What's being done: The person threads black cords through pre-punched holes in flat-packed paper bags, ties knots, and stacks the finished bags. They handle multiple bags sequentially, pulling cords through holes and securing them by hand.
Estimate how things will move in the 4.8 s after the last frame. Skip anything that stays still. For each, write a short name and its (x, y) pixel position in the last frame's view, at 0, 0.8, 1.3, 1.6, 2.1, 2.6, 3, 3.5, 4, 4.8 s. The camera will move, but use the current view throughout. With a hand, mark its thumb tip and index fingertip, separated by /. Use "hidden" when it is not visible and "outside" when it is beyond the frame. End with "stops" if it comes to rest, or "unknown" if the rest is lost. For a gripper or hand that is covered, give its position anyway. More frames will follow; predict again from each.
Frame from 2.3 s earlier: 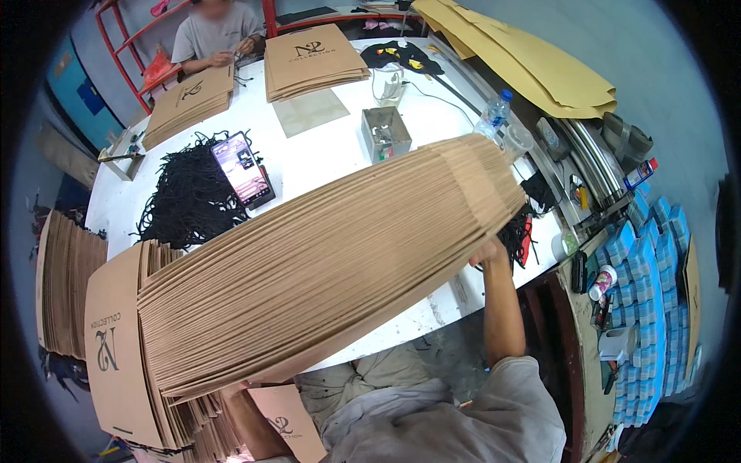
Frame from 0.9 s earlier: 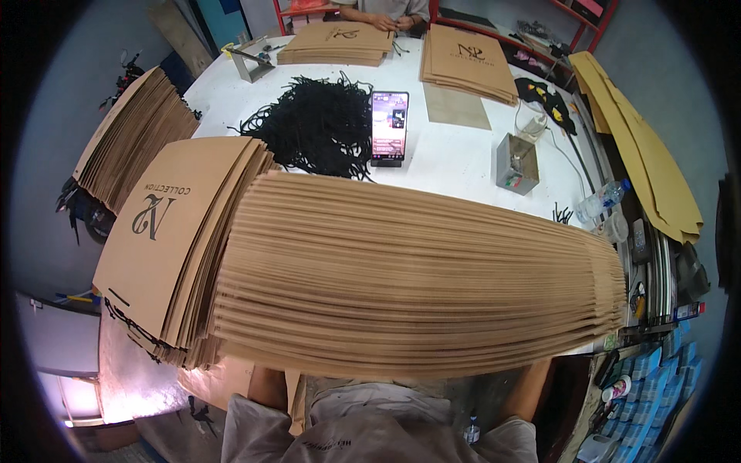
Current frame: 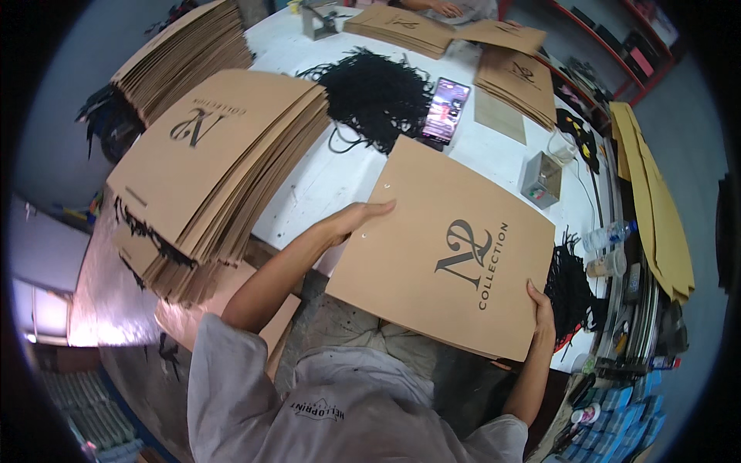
brown paper bag with logo: (449, 251) (461, 244) (457, 253) (448, 248) (439, 251) (443, 253) (446, 253) (465, 251) (449, 265) (440, 260)
left hand: (393, 200)/(400, 213) (342, 210)/(357, 201) (324, 224)/(362, 216) (327, 213)/(362, 215) (320, 203)/(353, 206) (325, 210)/(352, 214) (335, 220)/(358, 219) (366, 228)/(377, 219) (349, 236)/(362, 228) (319, 228)/(343, 220)
right hand: (532, 283)/(520, 279) (563, 316)/(542, 297) (555, 326)/(531, 301) (552, 322)/(527, 303) (532, 310)/(516, 292) (527, 312)/(515, 299) (539, 310)/(525, 301) (569, 294)/(551, 296) (554, 283)/(537, 283) (530, 287)/(518, 285)

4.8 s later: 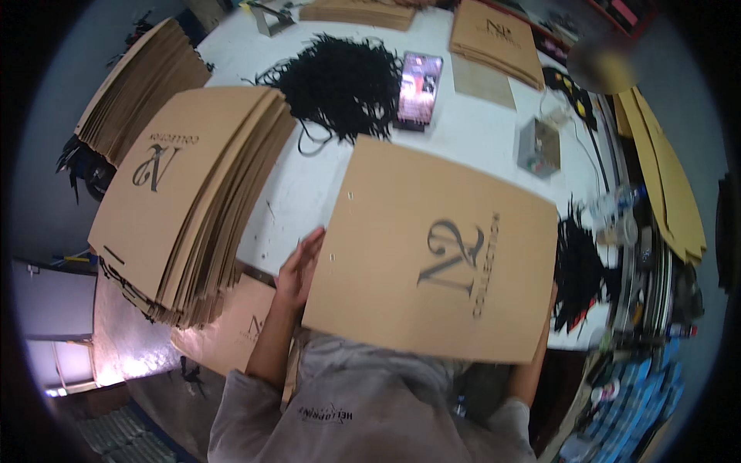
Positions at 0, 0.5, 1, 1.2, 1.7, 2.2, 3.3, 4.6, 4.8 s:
stack of flat brown paper bags: (434, 255) (445, 259) (437, 263) (447, 264) (443, 268) stops
brown paper bag with logo: (437, 252) (446, 257) (440, 262) (452, 263) (448, 263) (448, 263) (451, 269) (441, 259) (440, 261)
black cord: hidden hidden hidden hidden (562, 265) (524, 232) (453, 249) (367, 252) (367, 242)
left hand: (301, 243)/(325, 229) (298, 241)/(320, 229) (289, 244)/(312, 239) (289, 244)/(313, 240) (297, 248)/(317, 237) (319, 281)/(333, 264) (344, 243)/(345, 239) (335, 244)/(333, 234) (343, 244)/(344, 234)
right hand: (537, 267)/(525, 265) (547, 261)/(525, 267) (547, 267)/(523, 273) (543, 272)/(525, 276) (552, 263)/(556, 262) (527, 241)/(526, 227) (378, 241)/(379, 230) (356, 246)/(352, 238) (360, 238)/(359, 240)

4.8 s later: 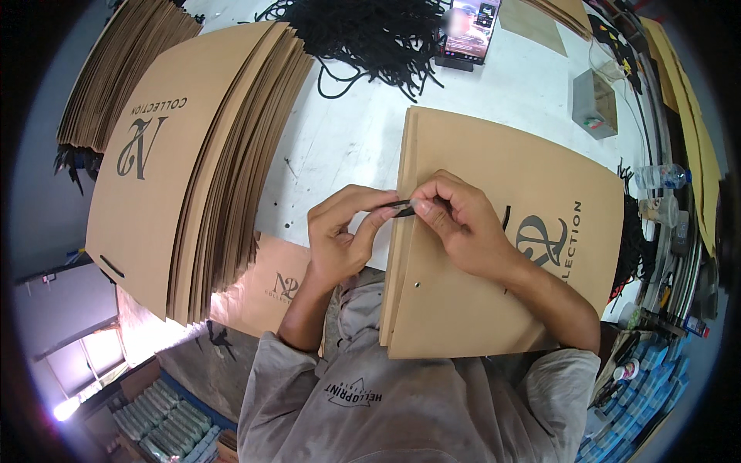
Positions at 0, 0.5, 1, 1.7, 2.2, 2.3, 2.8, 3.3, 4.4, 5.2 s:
brown paper bag with logo: (509, 237) (513, 239) (517, 243) (515, 238) (512, 234) (510, 234) (519, 234) (522, 234) (525, 242) (498, 238)
black cord: (423, 211) (434, 224) (402, 214) (412, 256) (408, 262) (407, 259) (432, 240) (436, 241) (431, 228) (356, 232)
left hand: (392, 213)/(394, 202) (403, 213)/(405, 197) (363, 266)/(367, 262) (400, 286)/(405, 250) (404, 297)/(410, 262) (394, 294)/(398, 265) (397, 314)/(412, 283) (414, 299)/(426, 271) (389, 289)/(392, 291) (359, 148)/(363, 153)
right hand: (414, 207)/(412, 208) (418, 200)/(411, 204) (421, 217)/(413, 202) (450, 302)/(452, 292) (437, 299)/(435, 286) (438, 300)/(439, 280) (417, 311)/(411, 297) (379, 364)/(382, 351) (411, 292)/(406, 283) (553, 287)/(592, 272)

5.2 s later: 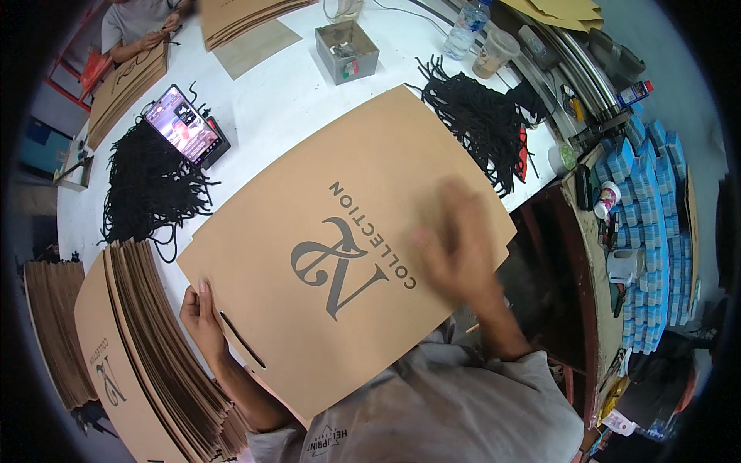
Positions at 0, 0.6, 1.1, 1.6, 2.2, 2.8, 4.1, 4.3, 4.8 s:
brown paper bag with logo: (353, 243) (373, 280) (350, 264) (330, 266) (331, 268) (324, 273) (316, 286) (308, 284) (321, 269)
black cord: (242, 339) (242, 401) (243, 354) (220, 307) (236, 307) stops
black cord: hidden hidden hidden (486, 139) (348, 173) (340, 218) (291, 278) (286, 275) (278, 297)
black cord: hidden hidden hidden hidden (366, 123) (394, 165) (384, 192) stops
left hand: (201, 284)/(211, 282) (234, 383)/(210, 366) (299, 416)/(291, 385) (246, 317)/(234, 309) (255, 306)/(238, 296) (254, 314)/(246, 297) (259, 352)/(236, 332) (241, 356)/(252, 314) (252, 323)/(267, 300)
right hand: (417, 245)/(446, 194) (540, 144)/(540, 121) (522, 202)/(499, 167) (486, 143)/(486, 139) (356, 183)/(344, 168) (342, 287)/(322, 289) (268, 327)/(256, 321) (269, 329)/(257, 324) (289, 371)/(277, 372)

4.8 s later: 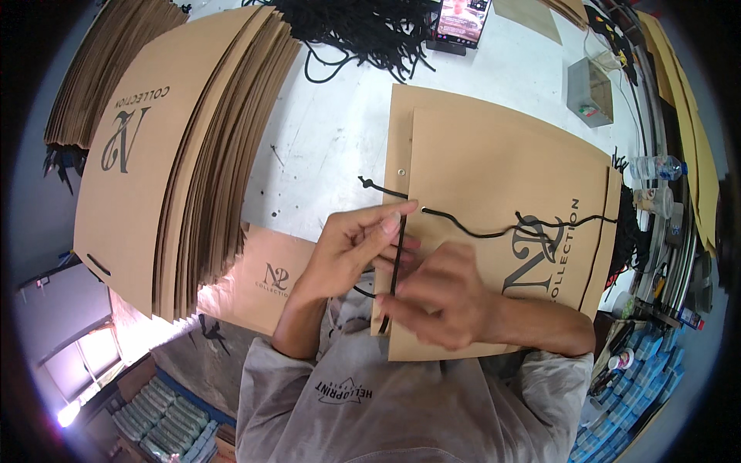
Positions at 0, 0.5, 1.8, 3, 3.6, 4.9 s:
black cord: (454, 222) (474, 210) (475, 187) (489, 241) (488, 237) (494, 231)
left hand: (394, 219)/(413, 208) (378, 219)/(373, 215) (349, 267)/(348, 262) (396, 293)/(410, 230) (402, 295)/(421, 231) (403, 283)/(427, 231)
right hand: (396, 295)/(393, 291) (406, 226)/(400, 221) (405, 224)/(401, 208) (426, 296)/(432, 291) (424, 299)/(428, 289) (436, 292)/(440, 280)

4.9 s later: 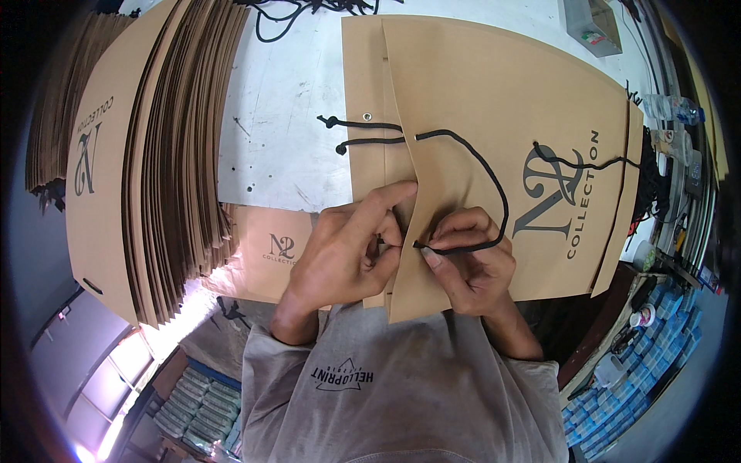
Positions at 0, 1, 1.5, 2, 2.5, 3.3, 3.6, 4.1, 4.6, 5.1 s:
brown paper bag with logo: (516, 174) (520, 176) (527, 166) (536, 166) (532, 179) (372, 144) (40, 266) (69, 209) (91, 192) (104, 184)
black cord: (492, 176) (420, 184) (421, 161) (425, 161) (430, 168) (185, 243) hidden (86, 308) (94, 292) (99, 284)
left hand: (389, 246)/(406, 184) (367, 293)/(372, 258) (362, 232)/(362, 237) (393, 232)/(401, 230) (322, 265)/(321, 251) (181, 229)/(193, 230) unknown
right hand: (429, 254)/(431, 241) (386, 298)/(381, 287) (401, 240)/(391, 217) (416, 229)/(410, 227) (404, 254)/(406, 222) (665, 206)/(662, 203) (643, 181)/(639, 177) (648, 205)/(646, 196) (650, 193)/(647, 180) (663, 194)/(659, 189)

